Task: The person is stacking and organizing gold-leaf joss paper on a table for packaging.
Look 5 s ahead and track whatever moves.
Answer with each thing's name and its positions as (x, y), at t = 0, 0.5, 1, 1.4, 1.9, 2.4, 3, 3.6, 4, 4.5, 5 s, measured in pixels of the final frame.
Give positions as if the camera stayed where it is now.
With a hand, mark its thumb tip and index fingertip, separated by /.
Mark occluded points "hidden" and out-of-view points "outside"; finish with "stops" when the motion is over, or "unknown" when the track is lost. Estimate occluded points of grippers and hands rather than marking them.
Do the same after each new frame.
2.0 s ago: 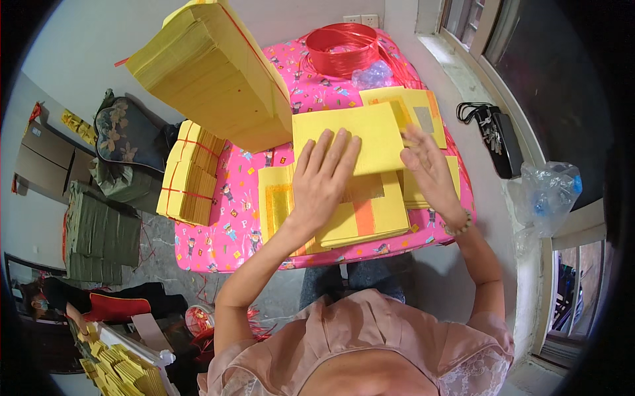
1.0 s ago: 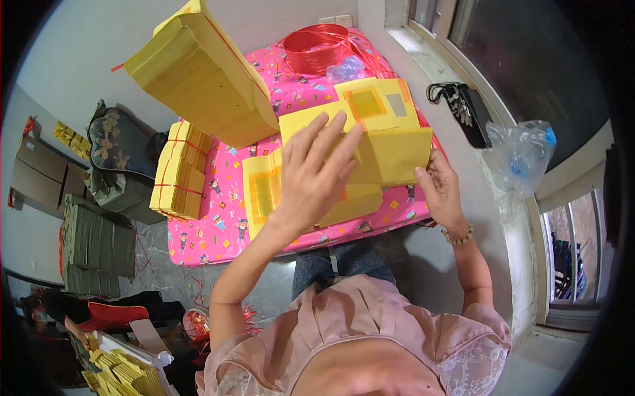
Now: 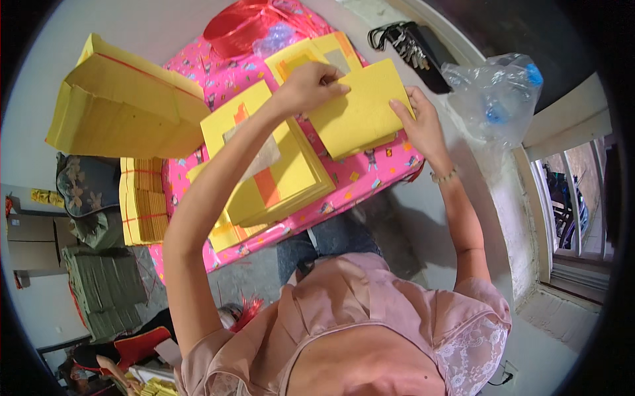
yellow joss paper sheaf: (359, 109) (354, 122) (354, 125) (345, 119) stops
yellow joss paper sheaf: (258, 153) (258, 153) (258, 153) (258, 153) (258, 153) (258, 153) (251, 151) (249, 149) (240, 140) (248, 116) (251, 120)
left hand: (345, 92)/(338, 89) (347, 107)/(341, 102) (348, 113)/(343, 109) (349, 110)/(347, 103) (297, 141)/(293, 130) (273, 205)/(262, 191) (269, 200)/(263, 195) (267, 195)/(260, 193) (248, 175)/(242, 159) (272, 154)/(247, 114) (274, 152)/(251, 114)
right hand: (392, 102)/(393, 97) (377, 118)/(386, 114) (372, 120)/(388, 108) (340, 140)/(362, 106) (349, 122)/(358, 95) (308, 187)/(299, 169) (303, 178)/(305, 171) (303, 178)/(305, 169) (277, 136)/(277, 118) (256, 87)/(260, 80) (239, 99)/(241, 94)

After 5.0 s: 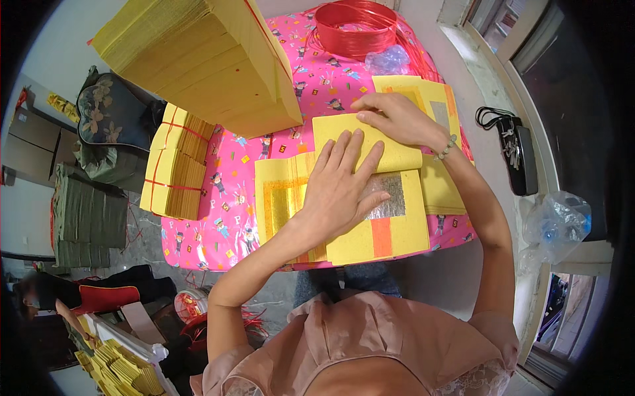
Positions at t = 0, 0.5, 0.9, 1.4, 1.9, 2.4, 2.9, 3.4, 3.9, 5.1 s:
yellow joss paper sheaf: (367, 145) (366, 145) (365, 145) (364, 142) (361, 140) (359, 126) (434, 132) (433, 168) (433, 174) (448, 182)
left hand: (385, 193)/(379, 143) (384, 195)/(377, 146) (384, 198)/(376, 148) (382, 199)/(377, 147) (379, 196)/(369, 141) (359, 155)/(366, 129) (436, 184)/(464, 161) (431, 253)/(445, 219) (429, 230)/(436, 196) (368, 253)/(372, 239)
right hand: (361, 115)/(360, 108) (359, 122)/(356, 112) (382, 143)/(376, 124) (393, 205)/(388, 165) (394, 194)/(382, 163) (391, 160)/(388, 141) (468, 156)/(458, 143) (457, 181)/(457, 173) (456, 186)/(458, 178) (409, 245)/(410, 223)

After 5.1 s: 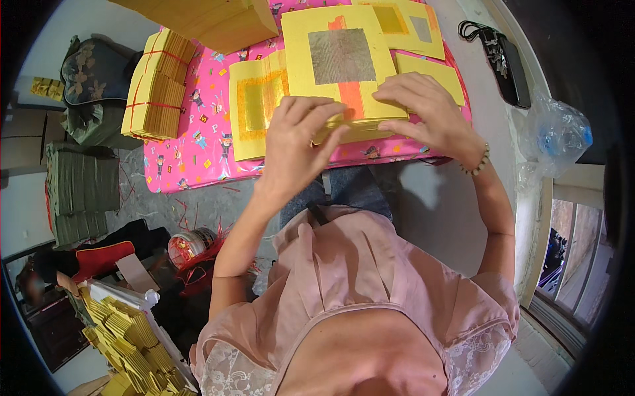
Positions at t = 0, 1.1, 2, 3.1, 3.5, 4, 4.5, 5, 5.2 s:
yellow joss paper sheaf: (339, 61) (338, 60) (331, 18) (325, 12) (318, 3) (326, 3) (328, 13) (381, 1) (434, 19)
left hand: (342, 127)/(342, 108) (326, 111)/(323, 107) (334, 66)/(341, 27) (355, 77)/(344, 32) (353, 79)/(345, 35) (352, 84)/(345, 34) (345, 68)/(341, 31) (341, 28)/(359, 7) (398, 41)/(420, 23)
right hand: (387, 120)/(385, 96) (383, 104)/(384, 103) (373, 18)/(375, 13) (328, 19)/(326, 14) (355, 42)/(348, 23) (361, 93)/(353, 53) (364, 58)/(359, 39) (399, 19)/(400, 13) (442, 37)/(430, 36)

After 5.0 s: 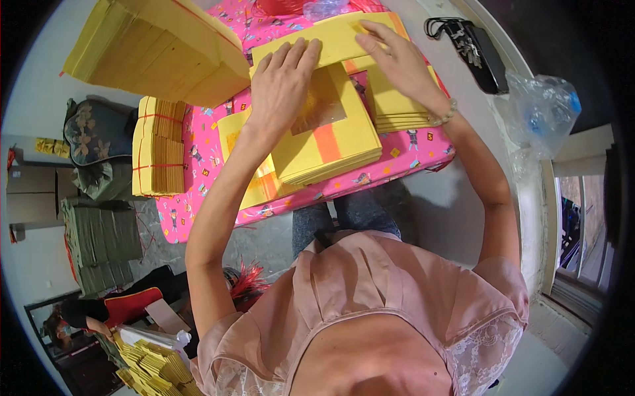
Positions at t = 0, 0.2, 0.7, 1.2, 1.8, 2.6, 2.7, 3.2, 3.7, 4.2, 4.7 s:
yellow joss paper sheaf: (319, 45) (375, 43) (411, 88) (407, 94) stops
yellow joss paper sheaf: (321, 117) (321, 117) (321, 117) (321, 117) (321, 117) (321, 117) (321, 117) (321, 117) (321, 117) (309, 113) (311, 111)
left hand: (304, 69)/(315, 44) (360, 66)/(376, 42) (380, 108)/(391, 89) (383, 117)/(394, 106) (401, 90)/(402, 79) (289, 165)/(264, 139) (296, 172)/(265, 139) (303, 178)/(275, 143) (303, 174)/(290, 151) stops
right hand: (355, 45)/(357, 36) (403, 49)/(393, 50) (422, 93)/(424, 85) (425, 101)/(430, 89) (404, 107)/(406, 85) (366, 137)/(349, 101) (369, 148)/(351, 110) (370, 147)/(354, 111) (364, 145)/(354, 113) stops

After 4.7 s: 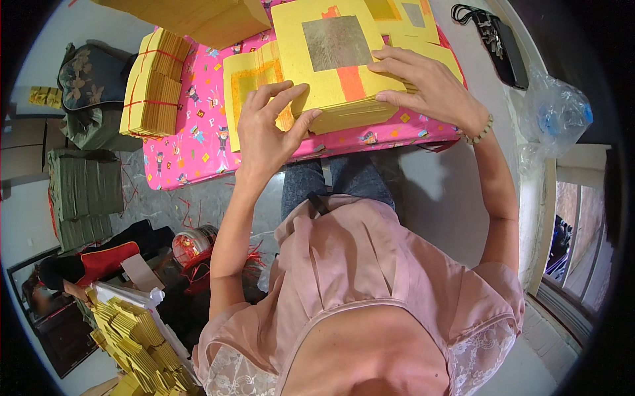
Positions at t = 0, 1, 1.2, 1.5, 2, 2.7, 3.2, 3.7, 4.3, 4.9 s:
yellow joss paper sheaf: (335, 49) (334, 50) (334, 51) (335, 48) (326, 26) (309, 25) (312, 37) (315, 35) (374, 33) (376, 30)
left hand: (314, 113)/(301, 88) (332, 106)/(320, 79) (339, 108)/(330, 83) (340, 104)/(330, 81) (304, 61)/(306, 47) (250, 63)/(245, 57) (259, 52)/(250, 42) (261, 48)/(248, 33) (345, 18)/(338, 4) (353, 22)/outside
right hand: (384, 97)/(377, 66) (380, 90)/(381, 68) (380, 90)/(381, 68) (380, 86)/(381, 65) (385, 57)/(387, 17) outside outside outside (381, 3)/(349, 5) (383, 40)/(381, 11)

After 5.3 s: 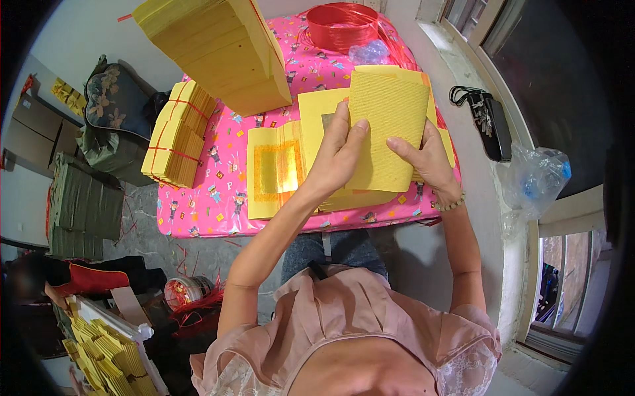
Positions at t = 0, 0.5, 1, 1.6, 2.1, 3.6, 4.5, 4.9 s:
yellow joss paper sheaf: (387, 129) (387, 124) (395, 132) (426, 155) (438, 137) (416, 144) (414, 151) (422, 134)
left hand: (367, 122)/(366, 98) (373, 115)/(371, 98) (378, 127)/(372, 104) (417, 137)/(419, 120) (438, 118)/(438, 112) (426, 134)/(419, 122) (427, 137)/(424, 124) (390, 155)/(384, 140)
right hand: (388, 141)/(390, 109) (388, 133)/(390, 106) (394, 144)/(405, 106) (461, 128)/(451, 119) (460, 147)/(447, 149) (436, 156)/(436, 158) (415, 165)/(422, 159) (425, 147)/(429, 141)

